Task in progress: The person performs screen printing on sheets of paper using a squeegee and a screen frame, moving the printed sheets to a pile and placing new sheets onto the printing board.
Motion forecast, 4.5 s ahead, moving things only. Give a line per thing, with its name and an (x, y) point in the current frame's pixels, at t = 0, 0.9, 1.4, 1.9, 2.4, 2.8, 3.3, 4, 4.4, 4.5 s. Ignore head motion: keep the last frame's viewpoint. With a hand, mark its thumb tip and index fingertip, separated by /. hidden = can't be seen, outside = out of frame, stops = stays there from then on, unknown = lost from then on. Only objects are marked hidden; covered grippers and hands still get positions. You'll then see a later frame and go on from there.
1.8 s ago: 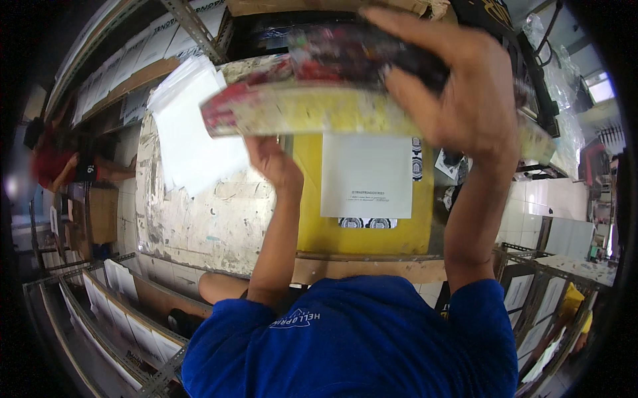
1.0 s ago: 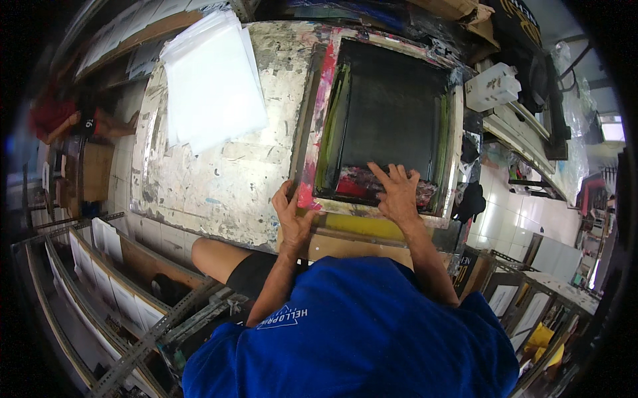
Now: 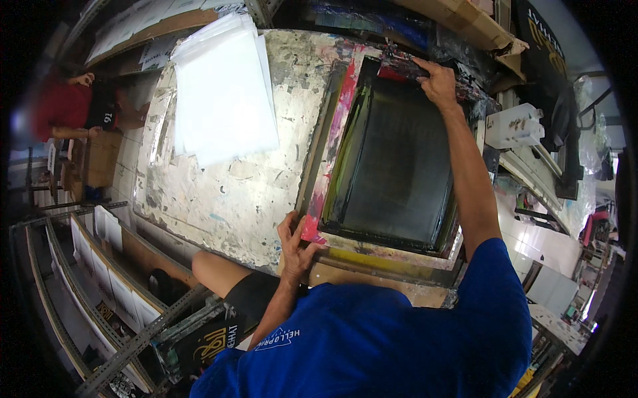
paint-stained wooden screen frame: (394, 159) (447, 173) (526, 101) (513, 82) (470, 55) (461, 49) (473, 56) (483, 67) (524, 102) (521, 101)
red ink-stained squeegee: (424, 77) (466, 216) (532, 60) (526, 37) (521, 23) (516, 20) (516, 25) (542, 50) hidden hidden
white sheet: (443, 233) (443, 233) (405, 172) (422, 178) (260, 184) (95, 355) stops
white sheet: hidden hidden hidden hidden hidden hidden (229, 95) (321, 140) (395, 151) hidden
left hand: (326, 244)/(307, 217) (298, 194)/(259, 164) (371, 94)/(367, 82) (348, 87)/(345, 87) (184, 159)/(183, 160) (210, 136)/(196, 129) (274, 119)/(269, 120) (347, 177)/(346, 155) (408, 196)/(418, 174) unknown
right hand: (421, 78)/(414, 56) (467, 224)/(476, 175) (572, 94)/(551, 34) (566, 72)/(548, 19) (558, 64)/(551, 23) (549, 57)/(539, 21) (547, 65)/(532, 23) (553, 74)/(535, 22) (576, 89)/(554, 28) (575, 82)/(550, 27)

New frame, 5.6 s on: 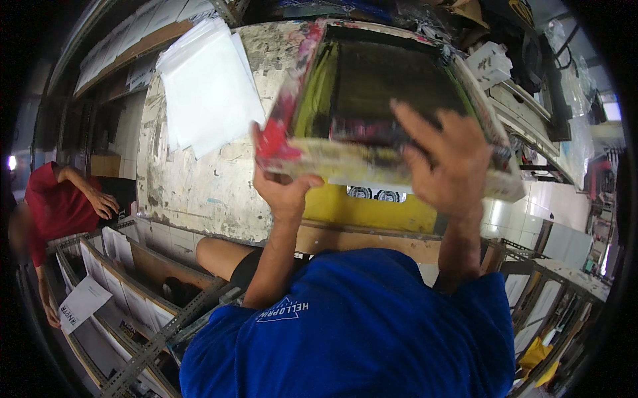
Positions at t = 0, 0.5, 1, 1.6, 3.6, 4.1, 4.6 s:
paint-stained wooden screen frame: (387, 107) (381, 118) (376, 116) (376, 115) hidden hidden hidden
red ink-stained squeegee: (399, 134) (384, 173) (389, 72) (389, 39) hidden hidden hidden
white sheet: hidden hidden hidden hidden (374, 128) (261, 141) (208, 174)
left hand: (320, 170)/(277, 136) (321, 205)/(298, 178) (322, 209)/(298, 184) (322, 211)/(296, 184) (323, 63)/(321, 62) (181, 159)/(181, 158) (217, 121)/(202, 115)
right hand: (410, 151)/(398, 109) (380, 182)/(369, 151) (388, 79)/(376, 50) (391, 44)/(381, 23) unknown

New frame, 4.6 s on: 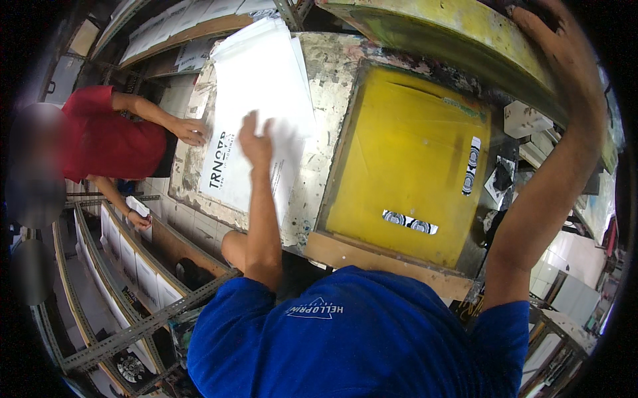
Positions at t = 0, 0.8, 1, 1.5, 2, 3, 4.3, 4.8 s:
paint-stained wooden screen frame: hidden (460, 42) (464, 44) (477, 53) (474, 59) (426, 146) (424, 146) (443, 139)
red ink-stained squeegee: hidden hidden hidden hidden hidden (420, 196) (449, 102) (446, 176)
white sheet: (267, 88) (341, 122) (382, 132) (430, 151) (431, 157) hidden hidden (408, 218)
left hand: (265, 122)/(252, 113) (369, 157)/(364, 142) (393, 172)/(393, 147) (433, 195)/(440, 171) (432, 203)/(440, 178) (354, 220)/(337, 195) (352, 225)/(335, 199) (338, 176)/(311, 156)

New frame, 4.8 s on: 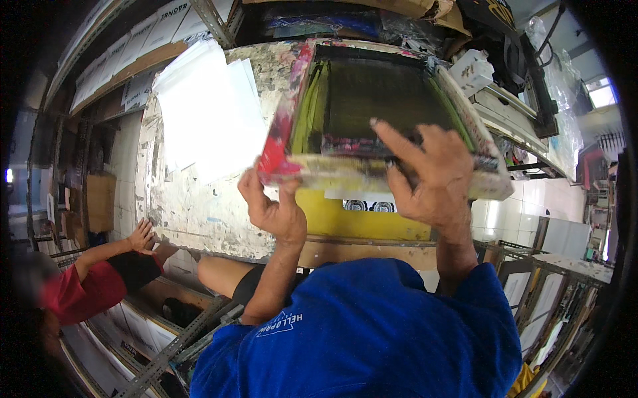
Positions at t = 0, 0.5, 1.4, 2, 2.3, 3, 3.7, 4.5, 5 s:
paint-stained wooden screen frame: (379, 114) (398, 14) (381, 1) (380, 14) (373, 15) (378, 15) (398, 21) (392, 34) (374, 125)
red ink-stained squeegee: (389, 147) hidden hidden outside outside hidden hidden hidden (384, 173)
white sheet: (361, 196) (361, 196) (321, 128) (197, 172) (197, 172) (197, 172) (197, 172) hidden hidden
white sheet: (214, 121) (214, 121) (214, 121) (214, 121) (210, 116) (285, 140) (376, 134) (374, 141) hidden
left hand: (287, 174)/(259, 161) (324, 85)/(317, 75) (235, 119)/(235, 119) (148, 194)/(143, 200) (260, 148)/(251, 140) (310, 166)/(300, 146) (388, 173)/(392, 147) (389, 176)/(393, 149) (317, 211)/(292, 186)
right hand: (404, 163)/(379, 120) outside outside outside outside outside outside outside (387, 177)/(379, 146)

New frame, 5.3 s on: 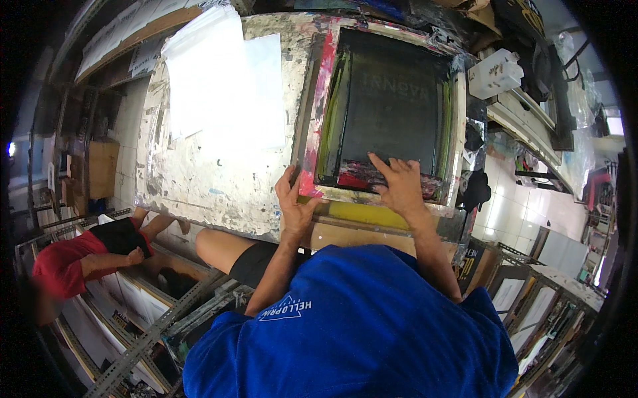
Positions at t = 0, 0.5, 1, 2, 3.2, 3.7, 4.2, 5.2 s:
paint-stained wooden screen frame: (389, 117) (383, 115) (379, 114) (411, 97) hidden (429, 7) (429, 10) outside
red ink-stained squeegee: (387, 180) (397, 95) (396, 40) (422, 112) hidden hidden hidden hidden
white sheet: hidden hidden hidden (389, 177) (385, 117) (248, 140) (204, 158) (204, 158)
left hand: (324, 199)/(304, 172) (323, 203)/(304, 176) (325, 204)/(304, 177) (293, 133)/(258, 111) (324, 56)/(323, 57) (174, 148)/(173, 148) (242, 133)/(230, 126) (255, 124)/(253, 129)
right hand: (382, 185)/(374, 157) (394, 102)/(385, 72) (394, 43)/(385, 22) (432, 134)/(417, 80) unknown

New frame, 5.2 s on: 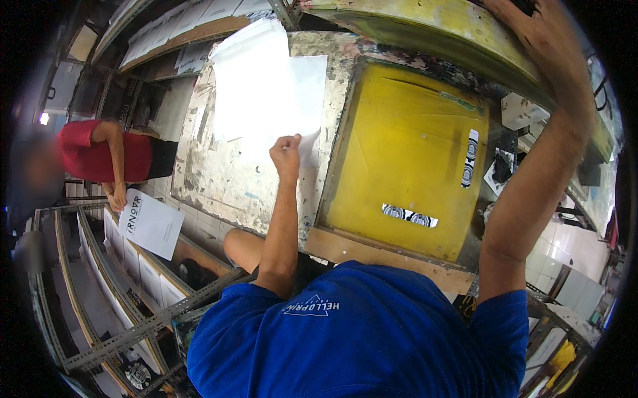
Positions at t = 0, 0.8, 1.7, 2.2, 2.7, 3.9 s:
paint-stained wooden screen frame: (454, 35) (453, 37) (463, 54) (433, 123) (422, 140) (417, 140)
red ink-stained squeegee: hidden hidden hidden (447, 122) (414, 202) (438, 65)
white sheet: (279, 109) (396, 132) (424, 151) (414, 196) hidden hidden
left hand: (297, 136)/(295, 140) (408, 172)/(412, 147) (431, 194)/(439, 170) (375, 186)/(312, 120) (352, 215)/(338, 187) (352, 219)/(338, 192)
right hand: outside outside (487, 2)/outside (456, 148)/(451, 100) (408, 208)/(403, 175) (438, 68)/(431, 47)

